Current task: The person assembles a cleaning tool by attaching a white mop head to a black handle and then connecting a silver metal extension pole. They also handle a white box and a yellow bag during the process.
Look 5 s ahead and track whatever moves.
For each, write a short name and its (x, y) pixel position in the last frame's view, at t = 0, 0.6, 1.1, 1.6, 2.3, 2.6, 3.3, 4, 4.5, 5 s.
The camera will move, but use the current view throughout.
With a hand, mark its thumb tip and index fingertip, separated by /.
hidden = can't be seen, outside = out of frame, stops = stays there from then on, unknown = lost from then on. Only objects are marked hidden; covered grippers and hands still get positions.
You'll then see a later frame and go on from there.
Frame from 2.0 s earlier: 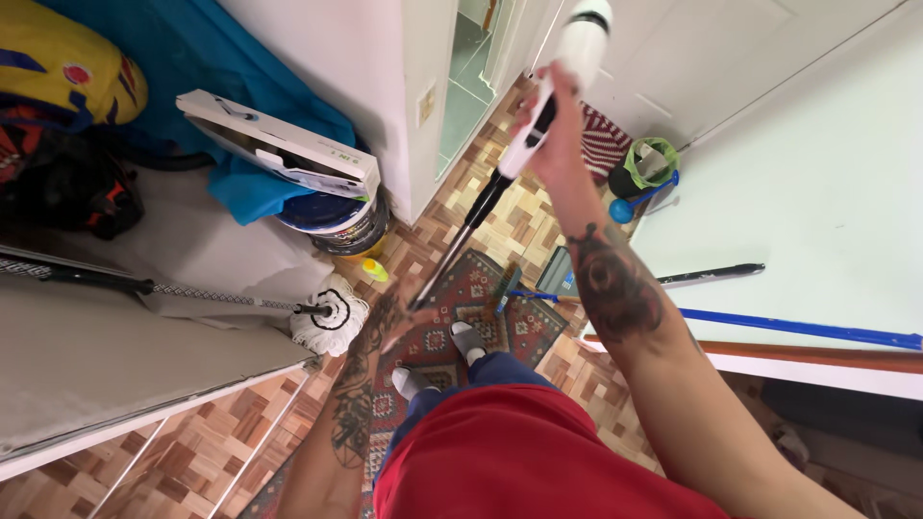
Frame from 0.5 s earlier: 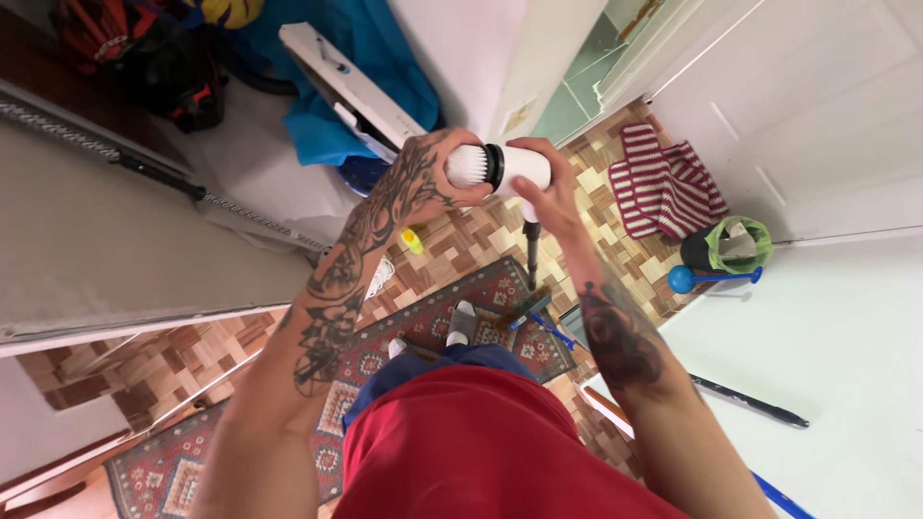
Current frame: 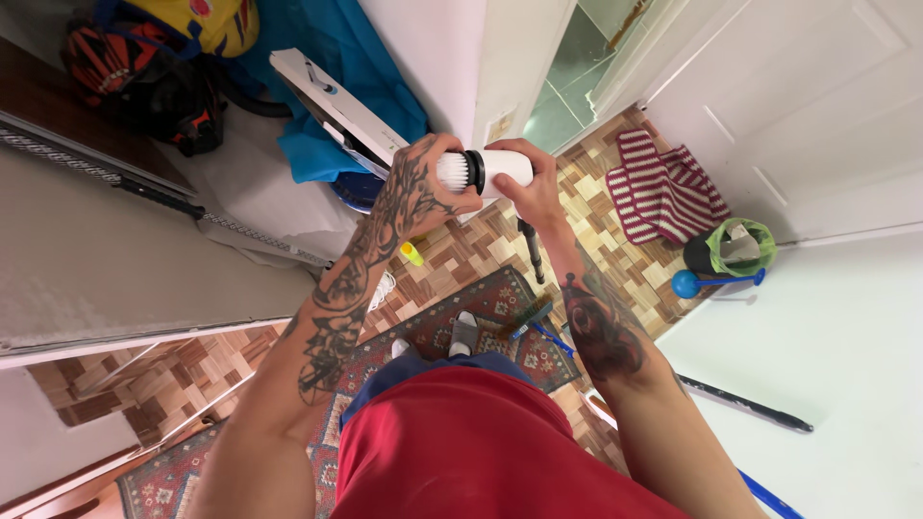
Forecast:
white and black long-handled spin scrubber: (512, 173) (478, 163) (478, 147) (488, 138) (463, 156) (416, 172) (380, 196) (391, 207) (391, 201) (402, 200)
white dome-shaped brush head: (456, 172) (419, 177) (420, 172) (403, 178) (317, 201) (317, 150) (315, 131) (347, 150) stops
long white cardboard box: (343, 112) (343, 112) (343, 112) (343, 112) (343, 112) (343, 112) (343, 135) (337, 128) (343, 125) (339, 120)
left hand: (472, 193)/(459, 153) (443, 212)/(423, 163) (445, 193)/(423, 160) (427, 198)/(415, 162) (343, 199)/(337, 182) (340, 179)/(335, 160) (337, 169)/(337, 156) (361, 202)/(365, 180) (366, 175)/(373, 160) (325, 148)/(328, 115)
right hand: (494, 179)/(491, 154) (465, 177)/(459, 151) (468, 163)/(465, 139) (480, 143)/(479, 119) (447, 168)/(452, 136) (400, 181)/(402, 153) (367, 193)/(392, 159) (376, 204)/(408, 163) (378, 196)/(410, 159) (388, 195)/(418, 156)

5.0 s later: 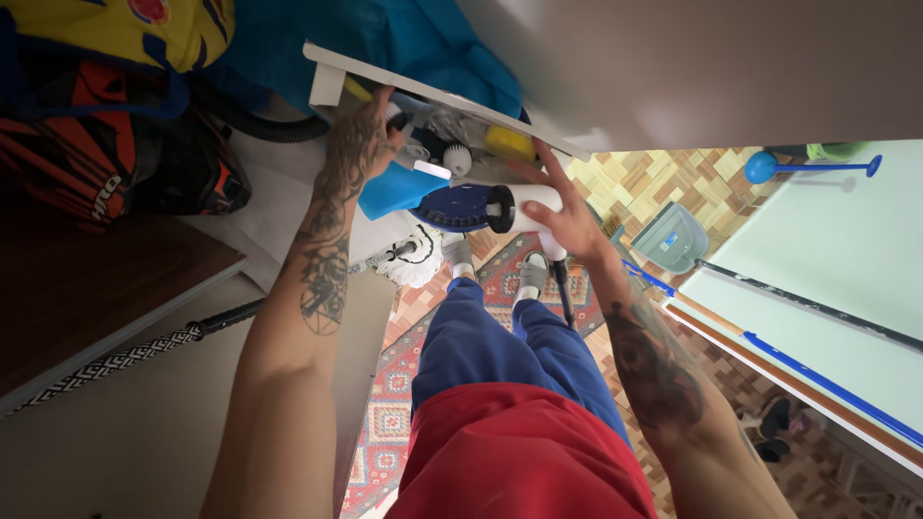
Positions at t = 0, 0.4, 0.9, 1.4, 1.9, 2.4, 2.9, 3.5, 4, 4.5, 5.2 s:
white and black long-handled spin scrubber: (535, 205) (552, 219) (555, 215) (579, 213) (520, 222) (516, 203) (511, 199) (508, 196) (510, 195) (509, 197) (527, 196)
small white brush head with black base: (392, 115) (403, 140) (407, 142) (432, 210) (407, 133) (411, 108) hidden hidden hidden hidden hidden
left hand: (397, 132)/(388, 82) (391, 153)/(408, 122) (412, 169)/(410, 116) (436, 217)/(431, 187) (419, 147)/(405, 113) (424, 130)/(426, 101) (446, 140)/(456, 107) (422, 150)/(420, 121) (409, 136)/(418, 114) (428, 133)/(449, 100) (407, 149)/(408, 102)
right hand: (522, 208)/(539, 136) (540, 221)/(560, 150) (544, 223)/(559, 155) (568, 214)/(561, 197) (507, 222)/(516, 161) (505, 210)/(531, 137) (502, 200)/(544, 127) (497, 200)/(539, 132) (500, 195)/(543, 128) (496, 198)/(538, 130) (515, 193)/(521, 148)

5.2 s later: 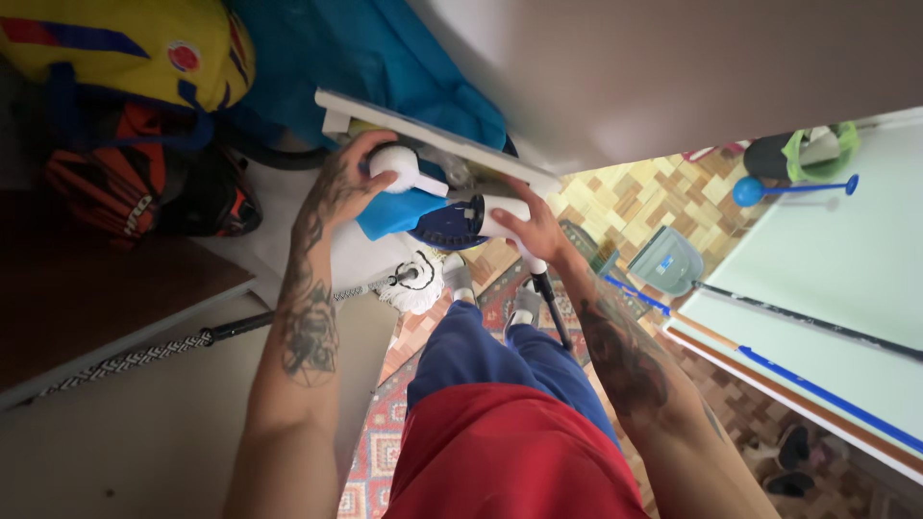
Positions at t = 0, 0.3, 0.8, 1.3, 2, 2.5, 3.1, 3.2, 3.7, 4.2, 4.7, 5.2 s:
white and black long-handled spin scrubber: (508, 215) (537, 221) (679, 243) (748, 268) (750, 252) (766, 264) (821, 303) (837, 311) (814, 334) (759, 313) (575, 339) (594, 253)
wide flat white brush head: (392, 167) (419, 200) (605, 223) (699, 251) (706, 227) (734, 224) (807, 247) (839, 250) outside outside (815, 244) (678, 272)
long white cardboard box: (436, 147) (419, 135) stops
left hand: (397, 176)/(395, 136) (429, 213)/(415, 173) (611, 213)/(618, 191) (741, 252)/(687, 224) (745, 252)/(713, 196) (783, 250)/(724, 204) (716, 334)/(722, 257) (724, 352)/(735, 283) (704, 345)/(701, 315) (735, 349)/(729, 321) (692, 322)/(704, 298) (651, 335)/(651, 318)
right hand: (496, 212)/(501, 173) (526, 221)/(525, 206) (670, 241)/(667, 224) (729, 277)/(732, 251) (728, 260)/(736, 229) (753, 264)/(753, 238) (809, 301)/(824, 282) (834, 308)/(851, 288) outside (789, 288)/(797, 273) (715, 317)/(721, 274) (616, 307)/(617, 281)

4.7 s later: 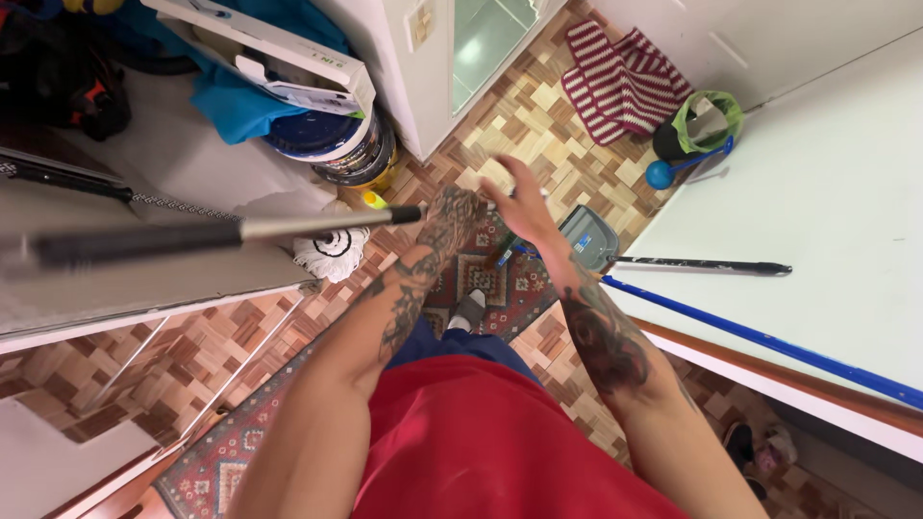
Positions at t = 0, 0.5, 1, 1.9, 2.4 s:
white and black long-handled spin scrubber: (368, 219) (345, 104) (352, 125) (344, 98) (344, 81)
wide flat white brush head: (550, 105) (441, 139) (342, 169) (355, 138) (358, 135)
left hand: (486, 210)/(492, 184) (443, 219)/(445, 204) (333, 80)/(320, 46) (361, 65)/(333, 49) (339, 26)/(322, 7)
right hand: (483, 186)/(499, 157) (328, 123)/(336, 106) (374, 139)/(359, 139) (375, 113)/(370, 84) (379, 113)/(377, 91)

